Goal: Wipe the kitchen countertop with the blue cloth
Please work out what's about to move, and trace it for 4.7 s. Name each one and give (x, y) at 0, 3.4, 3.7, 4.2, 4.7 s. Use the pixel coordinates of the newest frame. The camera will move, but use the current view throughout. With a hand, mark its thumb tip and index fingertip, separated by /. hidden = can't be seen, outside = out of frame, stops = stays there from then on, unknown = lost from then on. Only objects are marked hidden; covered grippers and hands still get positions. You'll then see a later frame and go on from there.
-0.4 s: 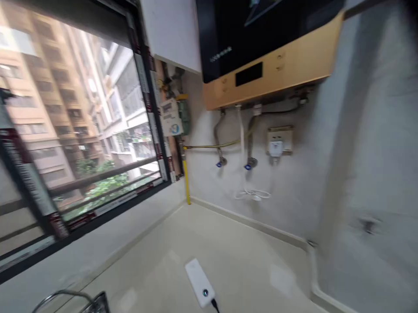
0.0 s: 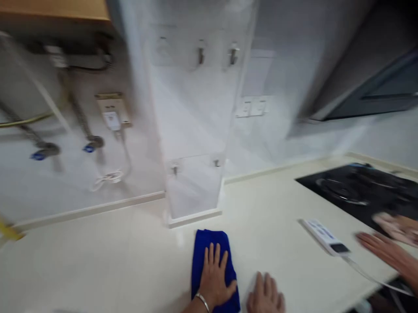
blue cloth: (214, 270) (249, 214) (239, 202) (234, 200) (246, 219)
right hand: (256, 296)/(258, 277) (244, 207)/(245, 197) (234, 197)/(235, 187) (228, 195)/(228, 187) (238, 214)/(237, 202)

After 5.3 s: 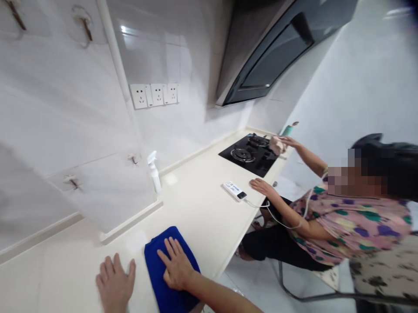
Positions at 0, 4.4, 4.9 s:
blue cloth: (172, 271) (185, 205) (178, 192)
right hand: (162, 276)/(158, 251) (179, 201)/(177, 191) (171, 188)/(168, 180)

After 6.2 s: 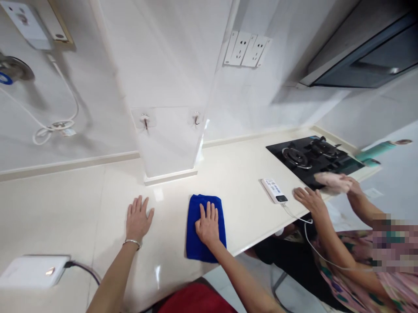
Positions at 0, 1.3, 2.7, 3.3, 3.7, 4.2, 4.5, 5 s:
blue cloth: (206, 228) (202, 216) (159, 234) (132, 224) (141, 244) (172, 257) (185, 248) (181, 240)
left hand: (152, 210)/(147, 199) (151, 211)/(147, 200) (170, 226)/(168, 211) (146, 217)/(141, 203) (156, 234)/(148, 219) (185, 248)/(178, 230) (196, 239)/(190, 221) (193, 236)/(189, 218)
right hand: (198, 221)/(201, 204) (197, 207)/(199, 194) (211, 243)/(210, 229) (213, 243)/(211, 229) (214, 246)/(212, 229) (213, 249)/(210, 229) (213, 250)/(207, 232) (211, 249)/(207, 234)

